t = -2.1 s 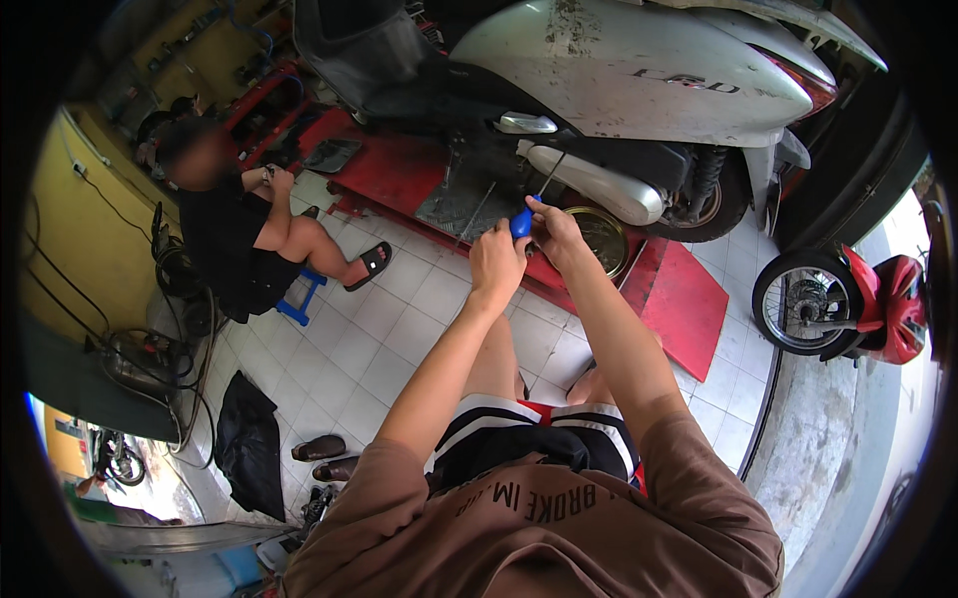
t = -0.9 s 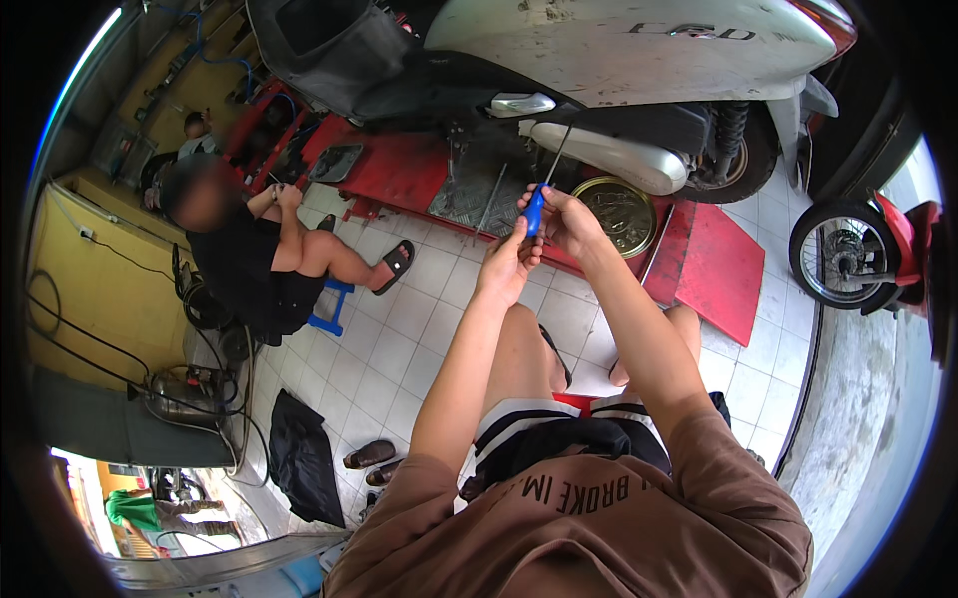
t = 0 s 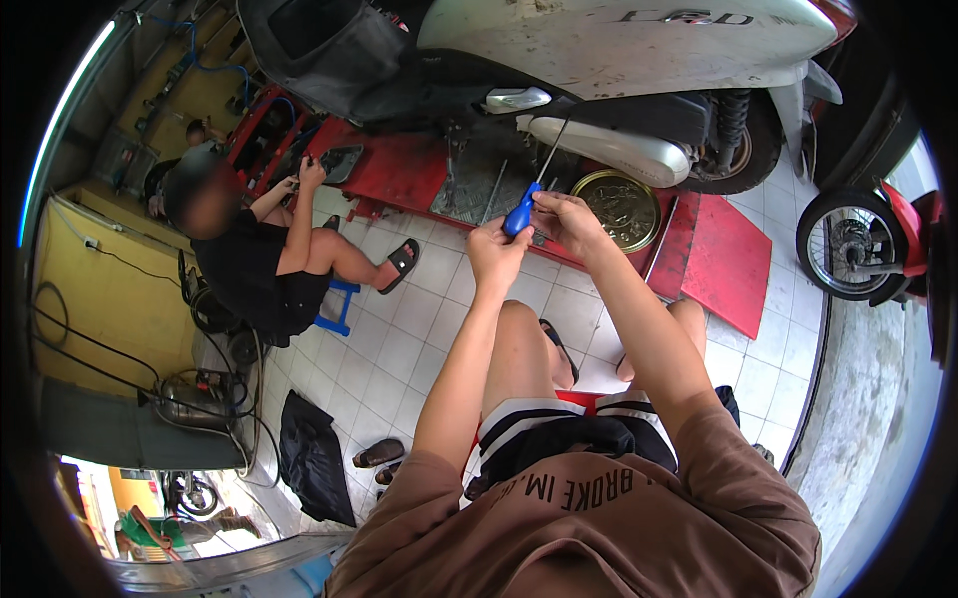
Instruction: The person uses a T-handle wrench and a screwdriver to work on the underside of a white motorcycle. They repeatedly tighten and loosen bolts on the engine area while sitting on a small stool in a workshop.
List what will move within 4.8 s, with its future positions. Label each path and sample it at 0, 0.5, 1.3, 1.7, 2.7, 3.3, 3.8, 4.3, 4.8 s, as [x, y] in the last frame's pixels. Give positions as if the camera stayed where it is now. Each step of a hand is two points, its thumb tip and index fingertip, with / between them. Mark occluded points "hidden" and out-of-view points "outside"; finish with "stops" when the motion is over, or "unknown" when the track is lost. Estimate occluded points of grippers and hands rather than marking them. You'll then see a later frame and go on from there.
left hand: [526, 227]/[521, 226] [507, 215]/[531, 231] [503, 211]/[539, 229] [523, 226]/[511, 211] [530, 218]/[534, 235] [545, 225]/[533, 219] [510, 219]/[545, 229] [535, 230]/[520, 226] [501, 205]/[540, 222]
right hand: [536, 189]/[531, 194] [529, 187]/[517, 190] [536, 189]/[522, 188] [529, 187]/[529, 191] [538, 182]/[527, 186] [546, 183]/[548, 190] [545, 181]/[532, 184] [539, 183]/[538, 194] [544, 172]/[530, 170]

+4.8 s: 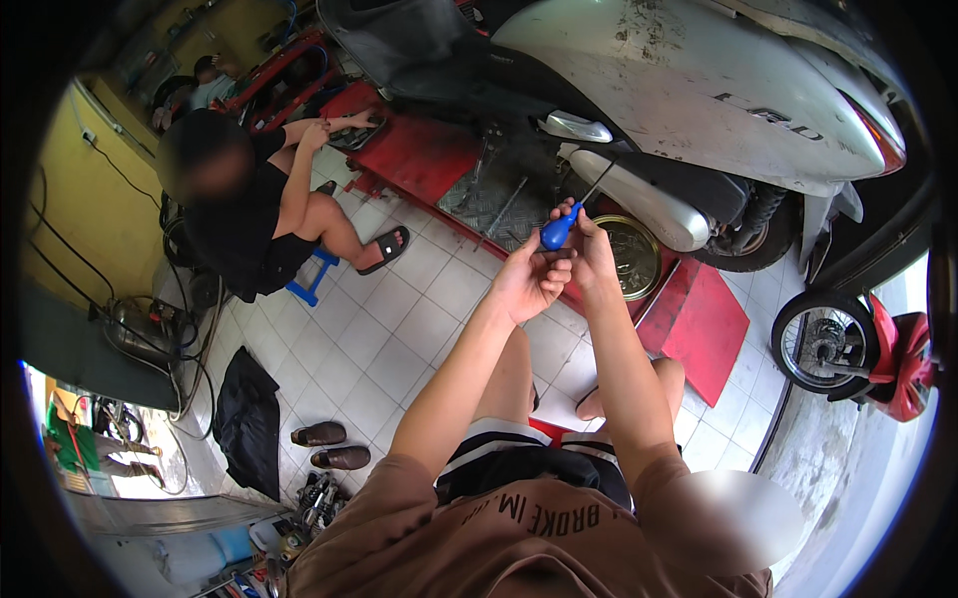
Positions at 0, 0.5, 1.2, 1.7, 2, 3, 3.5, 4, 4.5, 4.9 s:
blue-handled screwdriver: [578, 206] [573, 208] [577, 208] [575, 205] [576, 200] [586, 206] [583, 210] [575, 213] [588, 260] [651, 290]
left hand: [533, 227]/[567, 255] [545, 246]/[542, 241] [540, 222]/[564, 239] [549, 231]/[559, 256] [534, 217]/[558, 239] [549, 222]/[575, 233] [571, 250]/[557, 238] [562, 235]/[558, 252] [578, 323]/[568, 322] [591, 319]/[583, 313]
right hand: [580, 207]/[566, 200] [569, 208]/[567, 218] [582, 210]/[567, 211] [577, 206]/[568, 205] [581, 202]/[567, 200] [596, 204]/[581, 204] [586, 206]/[578, 215] [579, 207]/[570, 215] [590, 269]/[584, 278] [651, 295]/[656, 309]

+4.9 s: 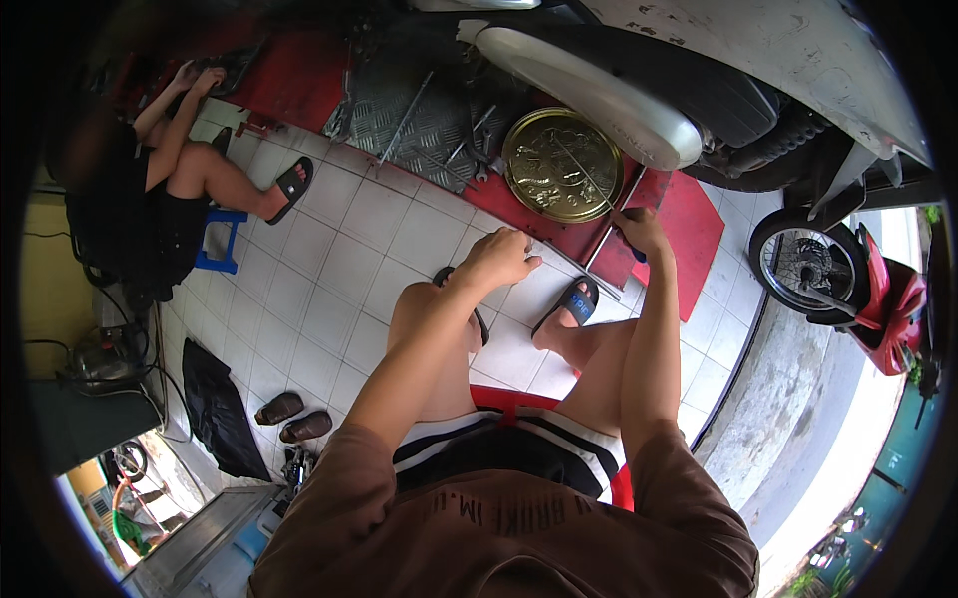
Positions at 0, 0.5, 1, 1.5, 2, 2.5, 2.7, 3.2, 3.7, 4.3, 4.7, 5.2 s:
blue-handled screwdriver: [612, 208] [630, 209] [606, 221] [581, 195] [576, 188] [566, 185] [550, 195] [618, 131] [627, 221] [635, 227] [637, 229] [615, 220]
small dark screw: hidden hidden [507, 149] [502, 138] [497, 128] [488, 117] [503, 101] [630, 94] [661, 95] [659, 88] [658, 93] hidden
left hand: [535, 257]/[524, 247] [544, 140]/[543, 130] [507, 143]/[509, 139] [496, 131]/[502, 128] [493, 122]/[499, 118] [488, 111]/[485, 111] [507, 103]/[503, 103] [616, 136]/[619, 99] [663, 132]/[660, 97] [667, 124]/[660, 96] [667, 124]/[661, 98] [642, 118]/[637, 149]
right hand: [613, 215]/[619, 231] [629, 212]/[634, 234] [615, 230]/[620, 242] [607, 217]/[611, 228] [605, 213]/[605, 218] [586, 220]/[591, 211] [562, 237]/[567, 228] [561, 244]/[562, 232] [610, 259]/[608, 255] [632, 257]/[609, 257] [639, 258]/[615, 261] [638, 228]/[602, 236]

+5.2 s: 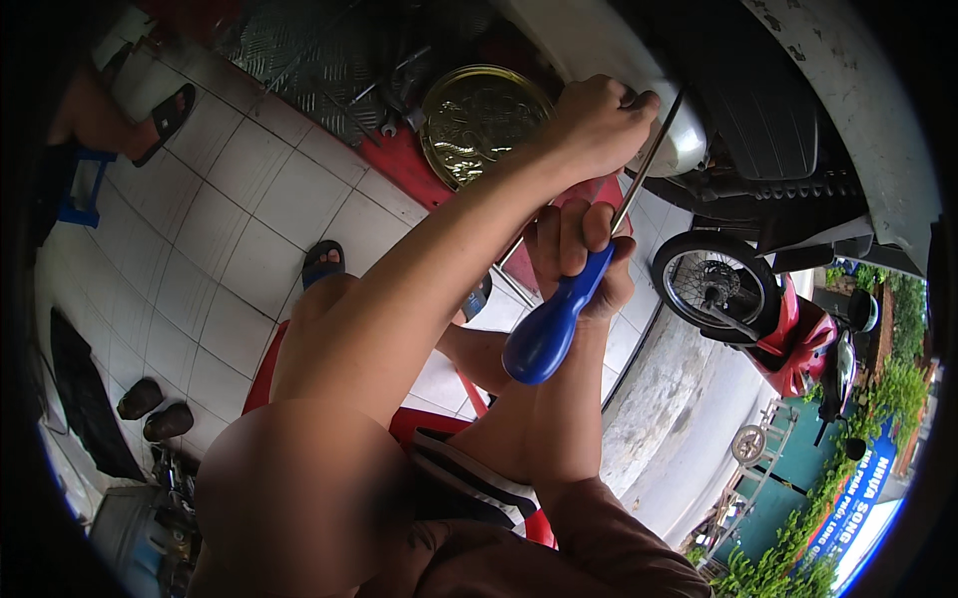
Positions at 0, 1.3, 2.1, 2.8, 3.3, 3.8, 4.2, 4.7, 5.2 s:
blue-handled screwdriver: [614, 232] [603, 212] [600, 204] [606, 215] [602, 210] [590, 193] [610, 212] [612, 210] [605, 201]
left hand: [653, 103]/[627, 138] [475, 323]/[515, 304] [536, 324]/[505, 311] [539, 328]/[510, 319] [539, 319]/[510, 299] [522, 312]/[485, 294] [523, 316]/[528, 338] [541, 331]/[519, 323] [515, 311]/[506, 310]
right hand: [648, 252]/[585, 248] [576, 275]/[508, 244] [572, 248]/[536, 223] [582, 248]/[537, 234] [569, 236]/[531, 237] [571, 229]/[529, 232] [595, 230]/[555, 223] [594, 242]/[531, 234] [582, 233]/[537, 241]

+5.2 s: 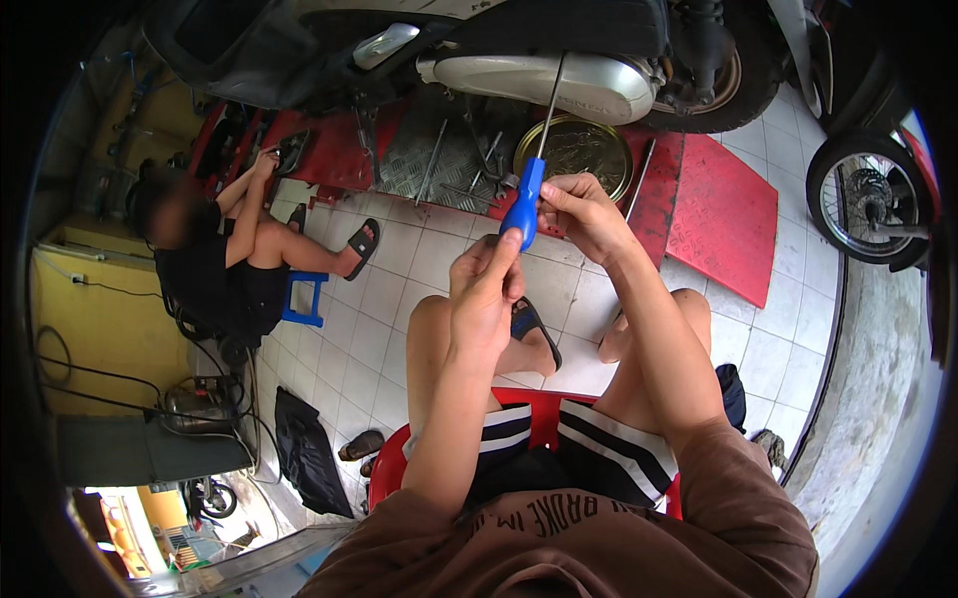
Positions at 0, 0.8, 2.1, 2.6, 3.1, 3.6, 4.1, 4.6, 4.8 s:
blue-handled screwdriver: [539, 155] [544, 155] [547, 160] [552, 149] [547, 158] [550, 157] [560, 164] [558, 160] [544, 154]
left hand: [507, 235]/[519, 243] [508, 225]/[536, 249] [546, 236]/[545, 257] [531, 222]/[535, 243] [513, 229]/[551, 252] [525, 228]/[548, 249] [577, 243]/[561, 261] [553, 234]/[563, 255] [540, 216]/[525, 224]
right hand: [546, 181]/[532, 201] [553, 174]/[536, 194] [540, 175]/[530, 180] [559, 164]/[541, 168] [551, 172]/[532, 165] [555, 173]/[527, 164] [559, 166]/[538, 173] [564, 154]/[532, 163] [556, 151]/[526, 169]

